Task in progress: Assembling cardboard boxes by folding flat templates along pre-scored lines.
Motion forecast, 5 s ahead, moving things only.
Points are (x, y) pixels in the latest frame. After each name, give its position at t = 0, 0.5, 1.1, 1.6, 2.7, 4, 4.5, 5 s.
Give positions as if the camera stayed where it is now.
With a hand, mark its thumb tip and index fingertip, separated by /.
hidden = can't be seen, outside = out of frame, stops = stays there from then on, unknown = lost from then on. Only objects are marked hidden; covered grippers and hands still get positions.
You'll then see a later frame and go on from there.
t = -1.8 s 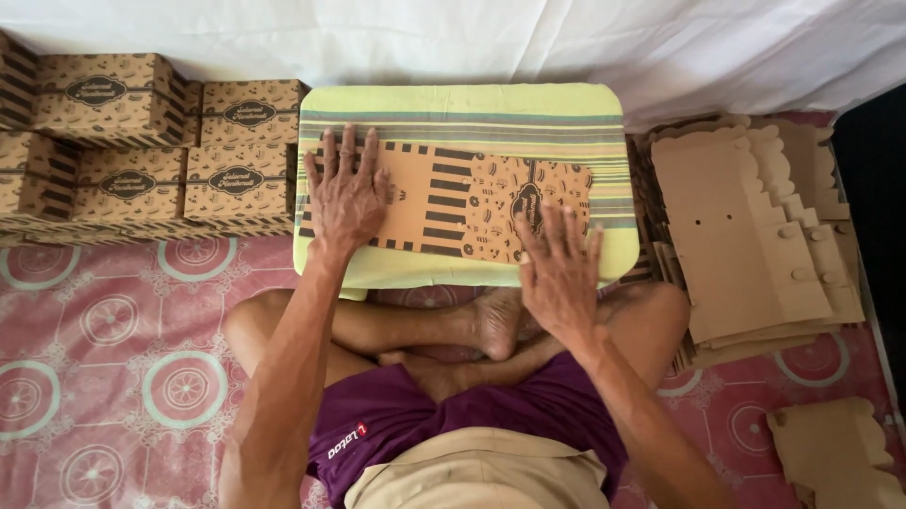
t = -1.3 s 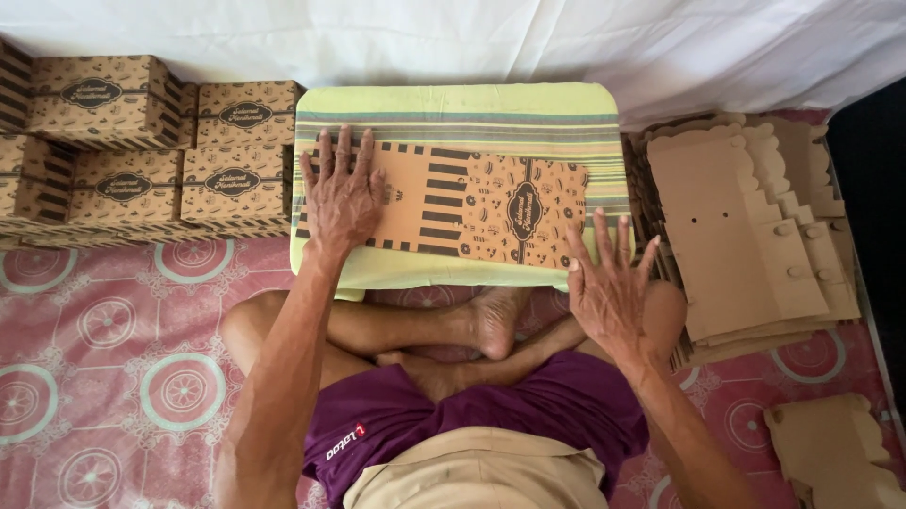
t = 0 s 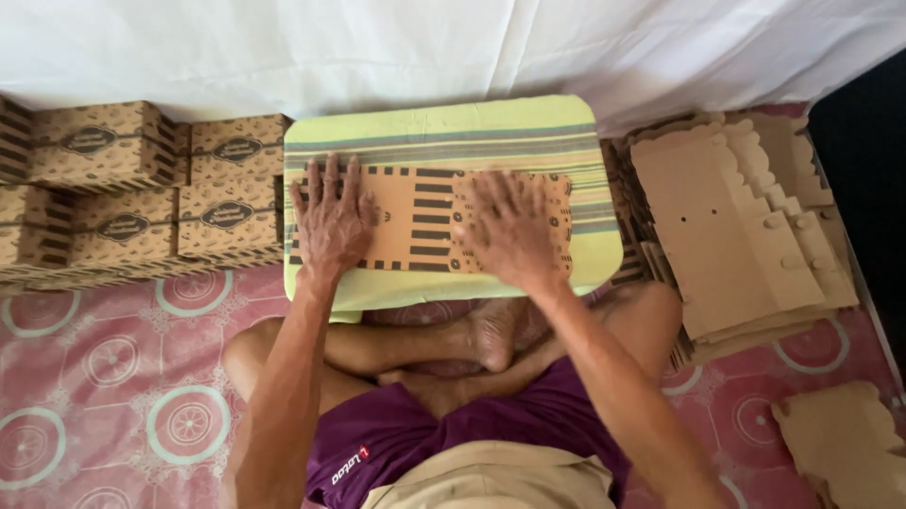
left hand: (367, 193)/(353, 161) (368, 193)/(354, 161) (371, 196)/(358, 162) (465, 202)/(449, 167) (334, 180)/(320, 153) (490, 288)/(487, 238) (488, 231)/(484, 185) (480, 272)/(487, 229)
right hand: (462, 226)/(469, 181) (516, 223)/(539, 179) (536, 225)/(554, 181) (513, 216)/(509, 176) (519, 220)/(521, 180) (504, 217)/(498, 176) (502, 299)/(497, 251) (500, 213)/(506, 174)

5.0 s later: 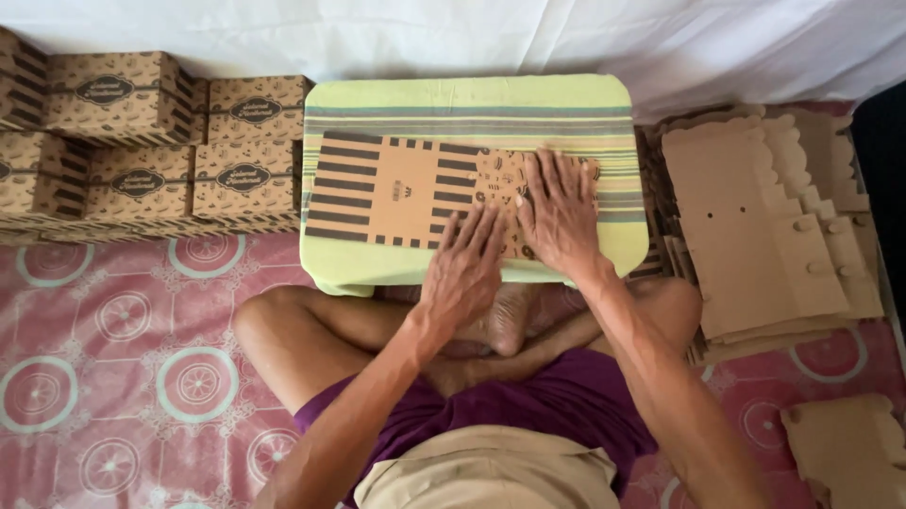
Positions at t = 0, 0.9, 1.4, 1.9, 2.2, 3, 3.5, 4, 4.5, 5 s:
printed cardboard box template: (453, 198) (453, 196) (451, 200) (452, 197) (460, 199) (455, 204) (456, 209) (455, 146) (459, 192) (459, 196)
left hand: (494, 257)/(506, 214) (399, 184)/(388, 145) (470, 204)/(466, 161) (371, 176)/(351, 134) (371, 187)/(349, 145) (354, 165)/(341, 131) (337, 155)/(335, 151) (303, 101)/(298, 100) (323, 235)/(318, 238) (404, 266)/(385, 234)
right hand: (519, 198)/(529, 157) (518, 230)/(517, 189) (485, 199)/(480, 160) (522, 196)/(533, 150) (550, 197)/(550, 160) (574, 168)/(574, 161) (574, 165)/(571, 164) (596, 106)/(592, 105) (582, 229)/(578, 226) (480, 281)/(483, 240)

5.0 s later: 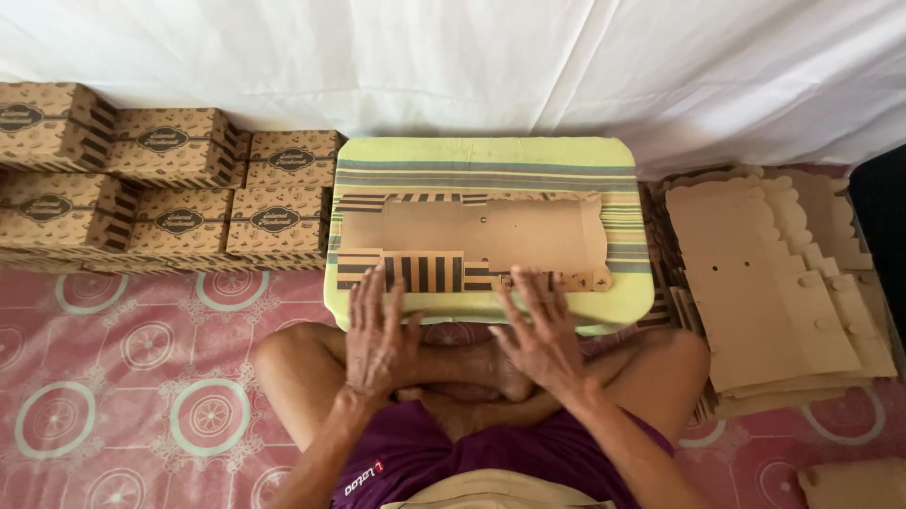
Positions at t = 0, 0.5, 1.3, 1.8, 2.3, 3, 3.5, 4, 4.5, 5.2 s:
left hand: (420, 307)/(403, 277) (452, 318)/(453, 276) (494, 334)/(481, 277) (474, 332)/(483, 279) (476, 330)/(486, 278) (416, 323)/(421, 279) (437, 319)/(416, 272) (467, 319)/(468, 272) (407, 309)/(387, 263) (449, 319)/(450, 272)
right hand: (493, 323)/(497, 284) (466, 323)/(461, 278) (485, 327)/(489, 278) (526, 329)/(523, 285) (495, 328)/(491, 281) (506, 330)/(502, 280) (495, 335)/(497, 278) (500, 334)/(501, 278) (502, 328)/(500, 278) (508, 332)/(504, 281)

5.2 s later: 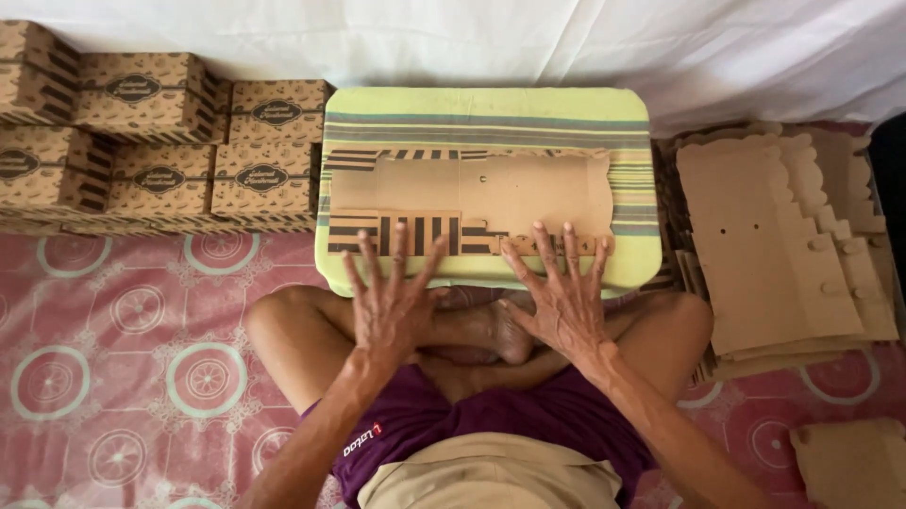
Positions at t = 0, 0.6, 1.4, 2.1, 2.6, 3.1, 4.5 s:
left hand: (443, 285)/(444, 236) (397, 280)/(366, 229) (463, 271)/(484, 242) (352, 177)/(317, 126) (420, 207)/(407, 172) (433, 197)/(427, 151) (460, 200)/(460, 159)
right hand: (504, 299)/(500, 246) (510, 292)/(504, 243) (503, 299)/(504, 244) (523, 298)/(523, 249) (507, 245)/(528, 189) (477, 211)/(486, 163) (544, 191)/(568, 155)

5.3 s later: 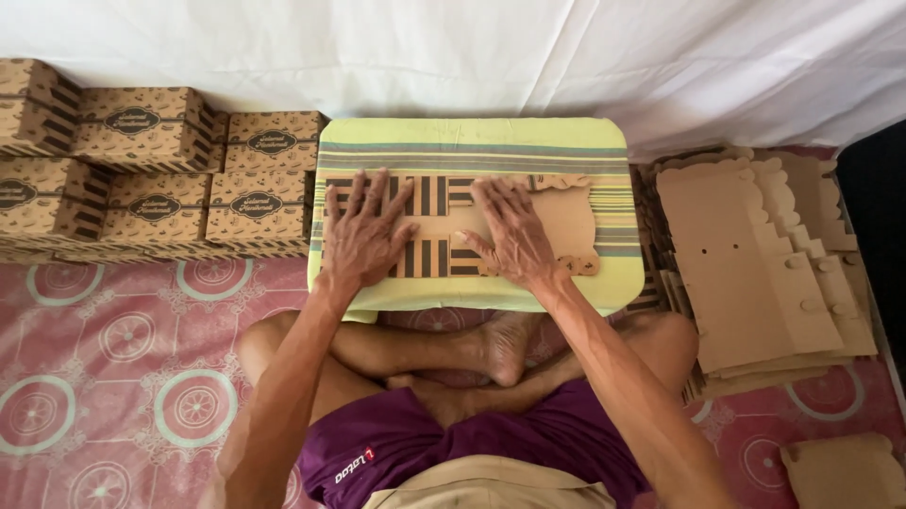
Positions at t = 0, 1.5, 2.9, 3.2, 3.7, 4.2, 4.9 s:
left hand: (415, 222)/(411, 184) (423, 220)/(424, 181) (478, 248)/(463, 181) (481, 246)/(468, 184) (478, 247)/(469, 187) (479, 248)/(469, 189) (490, 241)/(484, 186)
right hand: (460, 235)/(471, 183) (469, 241)/(471, 191) (483, 244)/(488, 190) (488, 242)/(488, 191) (508, 225)/(524, 171) (547, 198)/(562, 169) (522, 213)/(537, 176)

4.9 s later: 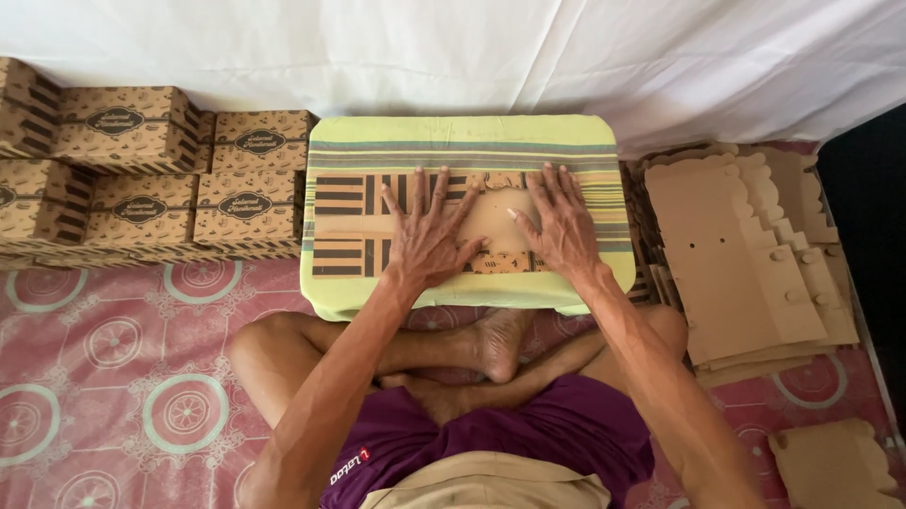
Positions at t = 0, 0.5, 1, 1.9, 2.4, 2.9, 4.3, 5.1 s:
left hand: (483, 240)/(476, 184) (492, 233)/(488, 183) (486, 231)/(480, 183) (407, 219)/(376, 175) (379, 222)/(347, 177) (377, 220)/(345, 175) (381, 230)/(333, 198) (380, 227)/(334, 197)
right hand: (515, 211)/(530, 174) (505, 220)/(506, 177) (499, 220)/(504, 174) (494, 217)/(505, 174) (512, 216)/(525, 174) (536, 219)/(550, 176) (477, 307)/(470, 272) (559, 302)/(551, 269)

